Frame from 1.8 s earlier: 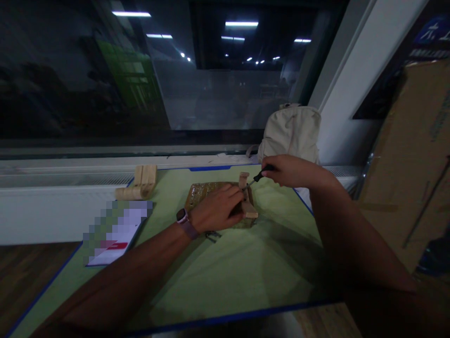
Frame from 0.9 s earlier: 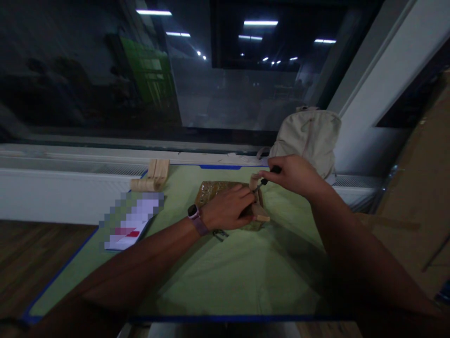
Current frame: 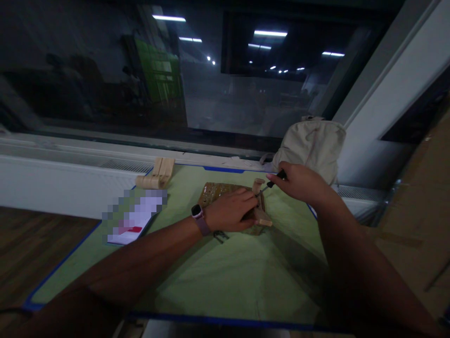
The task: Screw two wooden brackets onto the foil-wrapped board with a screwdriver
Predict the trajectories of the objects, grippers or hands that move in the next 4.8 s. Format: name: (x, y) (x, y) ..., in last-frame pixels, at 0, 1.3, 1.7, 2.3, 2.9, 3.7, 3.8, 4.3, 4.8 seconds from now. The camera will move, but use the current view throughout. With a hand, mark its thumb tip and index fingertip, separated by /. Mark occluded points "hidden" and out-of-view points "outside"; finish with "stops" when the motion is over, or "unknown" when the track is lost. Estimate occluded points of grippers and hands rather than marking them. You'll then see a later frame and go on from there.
black-handled screwdriver: (271, 183) (269, 181) (269, 181) (270, 181) (270, 181) (262, 178) (263, 179) stops
right hand: (267, 175)/(277, 177) (268, 172)/(276, 169) (272, 169)/(272, 172) (269, 168)/(278, 178) (273, 171)/(277, 176) (257, 172)/(257, 169) (260, 171)/(260, 169) (268, 176)/(262, 171) (257, 171)/(264, 165)

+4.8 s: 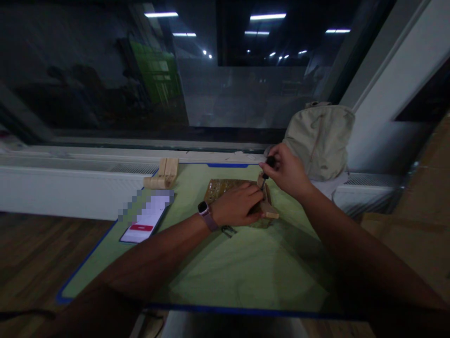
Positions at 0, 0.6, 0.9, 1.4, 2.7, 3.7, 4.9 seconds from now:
right hand: (261, 164)/(268, 158) (262, 166)/(264, 162) (267, 166)/(272, 165) (270, 167)/(264, 161) (273, 163)/(266, 155) (274, 162)/(276, 167) (270, 162)/(261, 158)

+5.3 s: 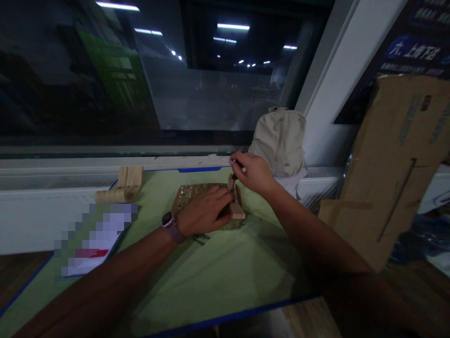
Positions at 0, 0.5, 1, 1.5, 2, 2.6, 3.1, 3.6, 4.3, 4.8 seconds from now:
black-handled screwdriver: (235, 176) (239, 175) (239, 174) (245, 182) (250, 184) (248, 185) (249, 185) (249, 187) (238, 178) (241, 177)
right hand: (231, 163)/(229, 163) (236, 160)/(239, 163) (239, 163)/(237, 161) (250, 176)/(249, 165) (259, 180)/(259, 167) (256, 184)/(256, 169) (256, 184)/(256, 170) (252, 183)/(257, 170) (231, 170)/(234, 170) (241, 172)/(236, 168)

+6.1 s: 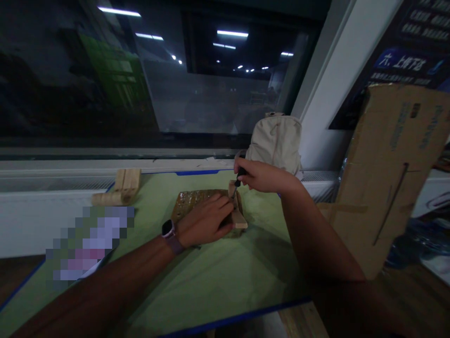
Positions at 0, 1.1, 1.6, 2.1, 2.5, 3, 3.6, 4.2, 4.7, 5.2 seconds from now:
right hand: (239, 178)/(234, 175) (232, 170)/(238, 172) (233, 175)/(241, 174) (233, 171)/(231, 164) (231, 174)/(234, 169) (232, 182)/(229, 174) (235, 172)/(240, 171) (229, 173)/(237, 175) (232, 173)/(226, 165) (232, 177)/(236, 174)

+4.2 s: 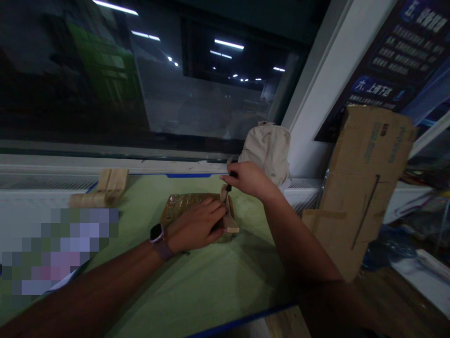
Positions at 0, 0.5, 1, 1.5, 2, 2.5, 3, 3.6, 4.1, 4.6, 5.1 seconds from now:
right hand: (222, 177)/(230, 180) (225, 177)/(219, 170) (225, 182)/(229, 179) (224, 184)/(220, 178) (233, 178)/(241, 183) (226, 181)/(226, 178) (221, 176)/(227, 178) (223, 184)/(221, 181) (234, 186)/(232, 180) (230, 181)/(229, 177) (229, 176)/(228, 175)

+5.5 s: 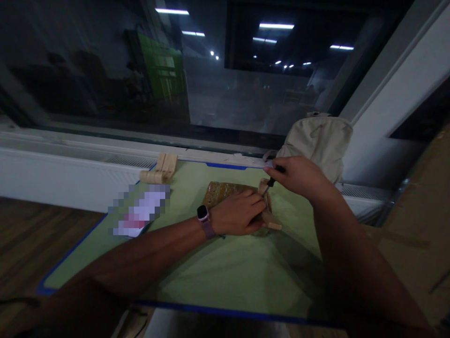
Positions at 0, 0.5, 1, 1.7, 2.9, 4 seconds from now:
black-handled screwdriver: (271, 182) (269, 183) (269, 181) (272, 183) (276, 189) (271, 192)
right hand: (265, 169)/(273, 175) (271, 178)/(261, 175) (266, 171)/(266, 170) (266, 175)/(276, 177) (270, 194)/(272, 193) (270, 191)/(267, 190)

